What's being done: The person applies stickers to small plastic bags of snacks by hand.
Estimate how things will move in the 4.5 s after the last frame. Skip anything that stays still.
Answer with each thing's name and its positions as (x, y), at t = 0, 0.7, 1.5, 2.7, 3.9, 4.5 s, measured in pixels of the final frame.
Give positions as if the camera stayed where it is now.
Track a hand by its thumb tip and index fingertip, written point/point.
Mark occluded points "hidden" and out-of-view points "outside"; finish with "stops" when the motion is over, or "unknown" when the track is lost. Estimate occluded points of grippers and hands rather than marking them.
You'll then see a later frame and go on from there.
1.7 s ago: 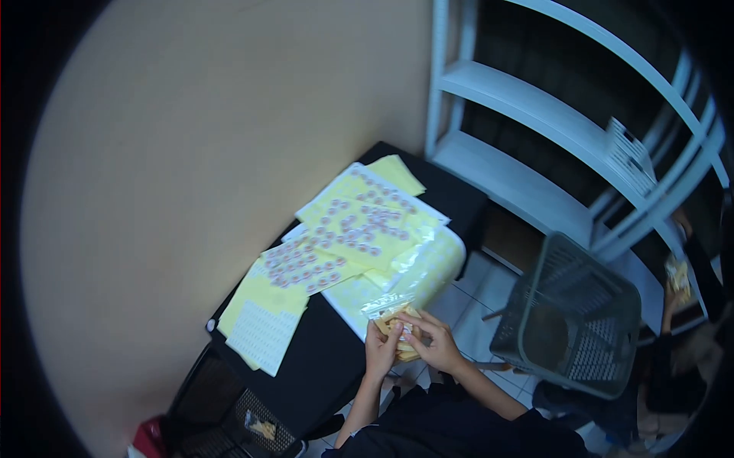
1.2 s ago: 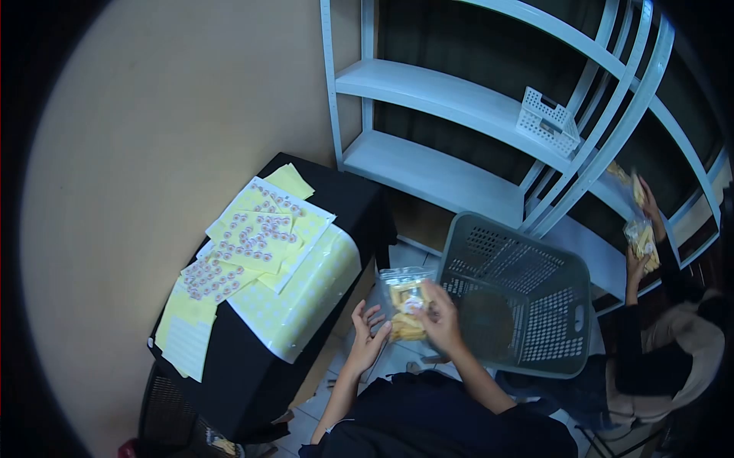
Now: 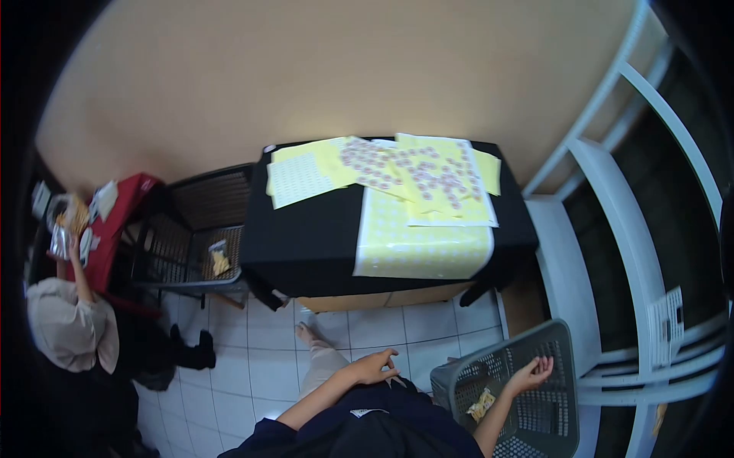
clear bag of yellow snack sticks: hidden (230, 222) (262, 251) (301, 173) (297, 185) (291, 204)
left hand: (398, 372)/(396, 354) (212, 241)/(210, 238) (260, 257)/(252, 256) (289, 160)/(287, 138) (279, 165)/(271, 135) (283, 210)/(290, 186)
right hand: (538, 360)/(552, 357) (274, 239)/(276, 230) (274, 245)/(282, 239) (312, 146)/(311, 144) (310, 161)/(308, 158) (309, 175)/(302, 178)

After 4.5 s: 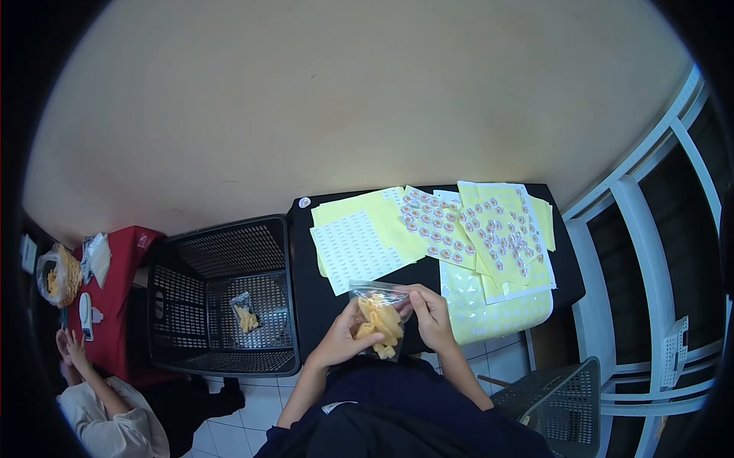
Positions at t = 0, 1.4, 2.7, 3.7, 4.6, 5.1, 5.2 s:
clear bag of yellow snack sticks: (380, 318) (362, 264) (381, 266) (392, 272) (398, 299) stops
small white label: hidden (395, 245) (369, 248) (391, 254) hidden hidden hidden
left hand: (379, 335)/(375, 295) (344, 256)/(355, 250) (382, 276)/(369, 246) (393, 287)/(384, 259) (394, 293)/(388, 278) (391, 295)/(378, 276) (389, 295)/(375, 276)
right hand: (412, 294)/(395, 290) (396, 248)/(399, 245) (370, 254)/(378, 247) (384, 263)/(399, 253) (528, 267)/(532, 259) (520, 250)/(521, 248) (520, 249)/(521, 249)

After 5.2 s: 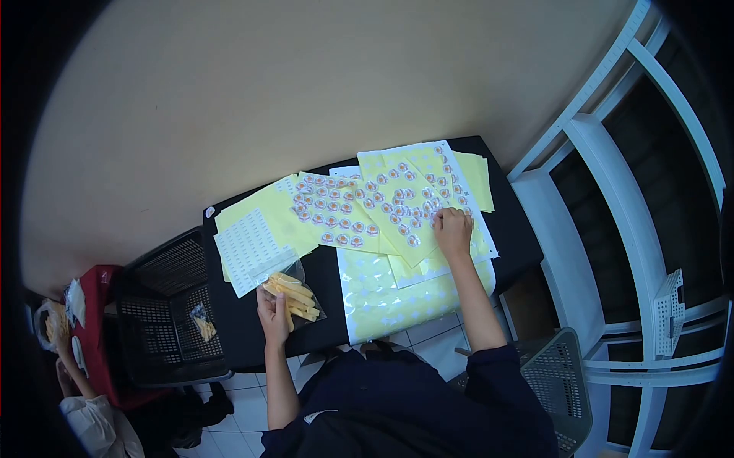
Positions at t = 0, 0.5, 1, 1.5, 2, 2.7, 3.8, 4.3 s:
clear bag of yellow snack sticks: (291, 294) (290, 295) (290, 294) (282, 278) (235, 282) (221, 290) (222, 278) (219, 264)
small white label: hidden hidden hidden hidden (220, 312) (213, 324) (201, 296) (198, 278)
round pink logo sticker: hidden hidden (434, 218) (417, 205) (249, 276) (230, 288) (236, 284) (232, 268)
left hand: (280, 293)/(266, 276) (281, 294)/(268, 277) (281, 294)/(270, 277) (268, 280)/(269, 264) (243, 297)/(216, 271) (234, 305)/(204, 280) (225, 280)/(207, 260) (222, 265)/(210, 246)
right hand: (438, 218)/(440, 217) (439, 219)/(439, 220) (436, 215)/(440, 215) (415, 213)/(419, 214) (249, 283)/(256, 286) (229, 293)/(239, 296) (240, 278)/(262, 283) (231, 278)/(252, 267)

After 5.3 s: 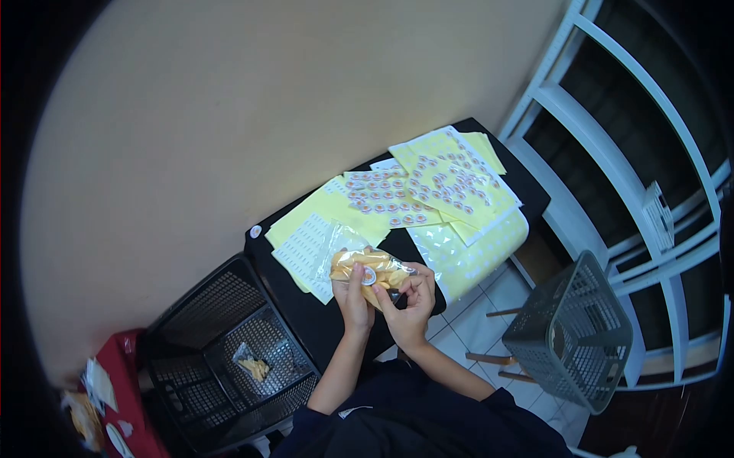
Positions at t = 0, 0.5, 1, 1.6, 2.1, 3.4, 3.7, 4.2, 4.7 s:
clear bag of yellow snack sticks: (367, 270) (443, 299) (542, 298) (547, 326) hidden hidden hidden hidden hidden
clear bag of yellow snack sticks: (252, 364) (252, 364) (252, 364) (252, 364) (252, 364) (250, 362) (236, 350) (255, 323) (378, 300)
small white label: (382, 285) (415, 285) hidden hidden hidden hidden hidden hidden hidden
round pink logo sticker: (368, 276) (453, 309) (545, 311) hidden hidden hidden hidden hidden hidden
left hand: (362, 265)/(345, 249) (450, 302)/(438, 276) (544, 315)/(534, 277) (483, 329)/(465, 311) (382, 369)/(375, 362) (264, 364)/(245, 371) (248, 347)/(227, 353) (290, 312)/(244, 318) (360, 292)/(345, 279)
right hand: (378, 288)/(400, 288) (454, 315)/(465, 290) (547, 316)/(551, 295) (548, 331)/(546, 332) (572, 264)/(574, 260) (354, 344)/(345, 331) (334, 334)/(328, 326) (262, 308)/(260, 299) (372, 271)/(365, 268)

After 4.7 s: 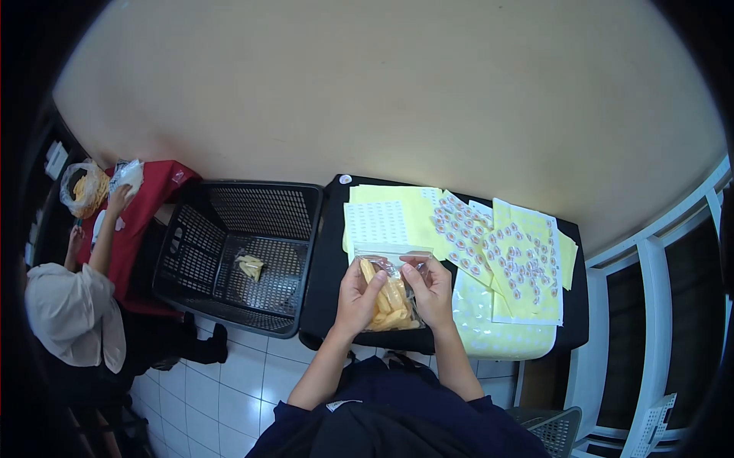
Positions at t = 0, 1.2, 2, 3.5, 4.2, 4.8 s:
clear bag of yellow snack sticks: (391, 291) (407, 305) (400, 305) (411, 298) (438, 301) (389, 312)
left hand: (384, 274)/(382, 257) (410, 283)/(402, 267) (406, 285)/(387, 245) (423, 280)/(394, 234) unknown
right hand: (406, 267)/(402, 261) (420, 284)/(422, 280) (412, 287)/(416, 284) (435, 283)/(435, 280) (478, 290)/(476, 288) (425, 291)/(425, 289)

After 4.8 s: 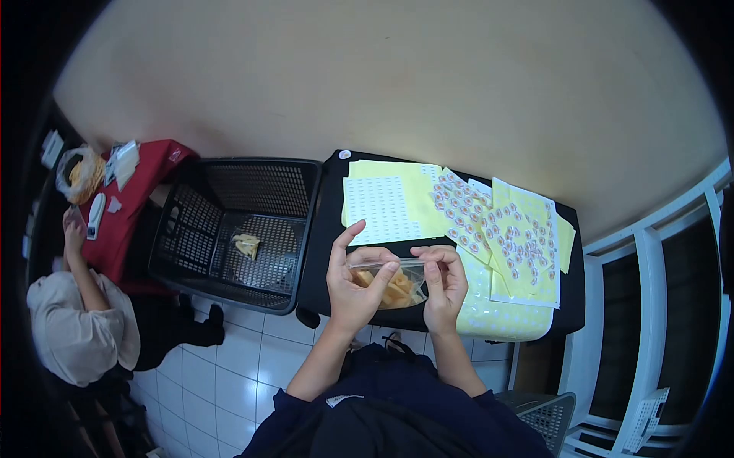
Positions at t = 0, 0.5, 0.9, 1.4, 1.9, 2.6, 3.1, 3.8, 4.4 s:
clear bag of yellow snack sticks: (390, 284) (421, 278) (414, 277) (401, 282) (384, 312) (386, 305) (383, 289) (362, 264) (369, 266)
left hand: (394, 263)/(360, 222) (393, 266)/(394, 261) (398, 267)/(398, 265) (393, 273)/(391, 265) (380, 306)/(376, 300) (372, 302)/(367, 300) (378, 295)/(379, 274) (348, 259)/(364, 252) (364, 266)/(361, 249)
right hand: (427, 261)/(427, 260) (453, 266)/(451, 266) (431, 275)/(442, 264) (414, 272)/(417, 273) (391, 303)/(395, 304) (393, 300)/(397, 300) (402, 259)/(403, 251) (415, 230)/(424, 216) (421, 224)/(423, 224)

